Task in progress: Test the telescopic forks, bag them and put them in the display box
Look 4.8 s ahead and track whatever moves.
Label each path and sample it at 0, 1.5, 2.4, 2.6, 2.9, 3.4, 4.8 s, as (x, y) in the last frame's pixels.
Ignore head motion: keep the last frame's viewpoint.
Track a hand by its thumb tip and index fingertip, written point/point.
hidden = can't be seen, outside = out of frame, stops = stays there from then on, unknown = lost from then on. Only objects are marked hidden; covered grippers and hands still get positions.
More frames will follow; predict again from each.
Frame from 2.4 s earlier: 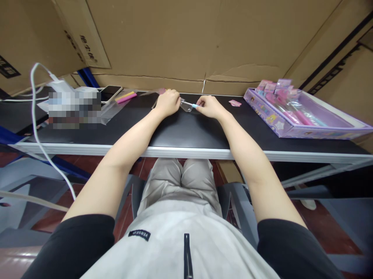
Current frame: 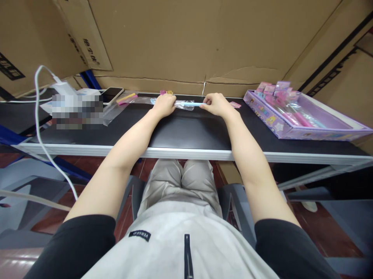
light blue telescopic fork: (181, 103) (179, 106) (180, 108) (180, 108) (180, 110) (182, 112) (186, 110)
clear plastic sleeve bag: (176, 105) (178, 107) (179, 109) (179, 109) (180, 110) (181, 112) (185, 109)
left hand: (172, 105)/(175, 104) (175, 108)/(178, 106) (175, 108)/(180, 107) (175, 109)/(180, 108) (176, 109)/(180, 108) (181, 109)/(183, 111) (187, 120)/(191, 111)
right hand: (197, 107)/(200, 106) (191, 111)/(192, 110) (188, 114)/(191, 113) (189, 114)/(191, 114) (188, 115)/(191, 115) (185, 117)/(190, 117) (187, 121)/(191, 121)

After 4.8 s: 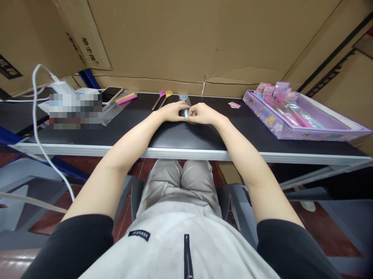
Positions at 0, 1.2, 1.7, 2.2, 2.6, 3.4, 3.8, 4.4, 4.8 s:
light blue telescopic fork: (185, 110) (182, 110) (180, 109) (179, 109) (177, 109) (171, 110) (168, 110) (172, 108) (172, 109)
clear plastic sleeve bag: (184, 109) (183, 111) (181, 110) (181, 109) (179, 108) (174, 110) (171, 110) (173, 108) (174, 109)
left hand: (186, 120)/(190, 111) (179, 114)/(185, 114) (178, 114)/(182, 111) (176, 111)/(180, 108) (171, 111)/(177, 107) (162, 116)/(167, 113) (158, 114)/(162, 111) (169, 108)/(171, 107) (170, 108)/(173, 106)
right hand: (186, 121)/(191, 121) (191, 118)/(190, 120) (192, 118)/(191, 122) (192, 118)/(190, 122) (192, 118)/(190, 122) (193, 118)/(191, 122) (204, 104)/(201, 105) (233, 102)/(234, 99) (234, 108)/(235, 107)

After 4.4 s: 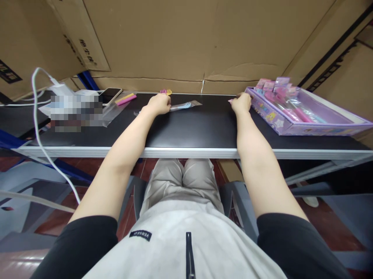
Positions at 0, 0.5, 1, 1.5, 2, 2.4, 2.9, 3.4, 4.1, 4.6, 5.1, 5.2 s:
light blue telescopic fork: (172, 108) (172, 108) (173, 108) (173, 107) (166, 109) (164, 109) stops
clear plastic sleeve bag: (173, 108) (173, 108) (174, 108) (174, 107) (168, 109) (165, 110) stops
small pink label card: (231, 102) (231, 102) (231, 102) (231, 102) (232, 102) (232, 100) (233, 99) (229, 97) (209, 100) (204, 102) (204, 105) (204, 105)
left hand: (169, 107)/(171, 106) (169, 107)/(172, 106) (170, 107)/(173, 106) (170, 107)/(173, 106) (176, 106)/(180, 106) (189, 107)/(192, 104) (197, 110)/(198, 107) (202, 110)/(204, 104) (201, 112)/(206, 110) (200, 113)/(204, 112) (196, 109)/(198, 104) (196, 110)/(195, 101)
right hand: (233, 99)/(234, 96) (234, 105)/(235, 104) (234, 106)/(235, 103) (234, 105)/(237, 99) (233, 102)/(234, 98) (234, 100)/(235, 95) (231, 96)/(233, 93) (228, 99)/(231, 96) (208, 100)/(212, 100) (200, 99)/(208, 100) (206, 106)/(207, 105) (207, 105)/(207, 105)

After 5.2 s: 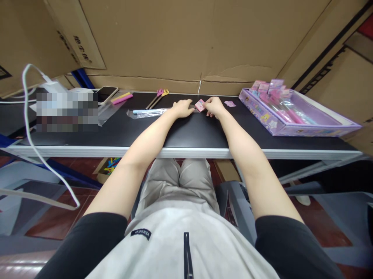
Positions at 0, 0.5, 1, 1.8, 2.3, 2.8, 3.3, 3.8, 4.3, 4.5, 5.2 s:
clear plastic sleeve bag: (161, 112) (160, 112) (158, 113) stops
small pink label card: (200, 105) (200, 97) (195, 98) (195, 98) (195, 97) (195, 95) (195, 97) (196, 94) (194, 95) (194, 96) (195, 101)
right hand: (204, 106)/(204, 105) (199, 96)/(204, 95) (193, 95)/(201, 96) (192, 96)/(201, 96) (194, 97)/(202, 97) (192, 95)/(201, 95) (193, 98)/(201, 97) (193, 96)/(201, 95) (190, 95)/(200, 94) (189, 95)/(200, 94) (188, 101)/(198, 96)

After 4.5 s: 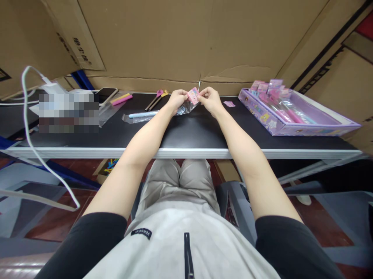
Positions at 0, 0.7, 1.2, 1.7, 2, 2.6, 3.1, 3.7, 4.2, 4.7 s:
small pink label card: (194, 96) (194, 101) (195, 103) (205, 95) (206, 98) (206, 90) (198, 91) (196, 97) (194, 99) (194, 101)
right hand: (188, 96)/(199, 94) (188, 101)/(197, 96) (188, 100)/(198, 98) (199, 89)/(208, 93) (200, 95)/(207, 93) (196, 91)/(205, 92) (193, 96)/(203, 95) (192, 103)/(197, 97) (193, 104)/(192, 98) (192, 105)/(192, 100)

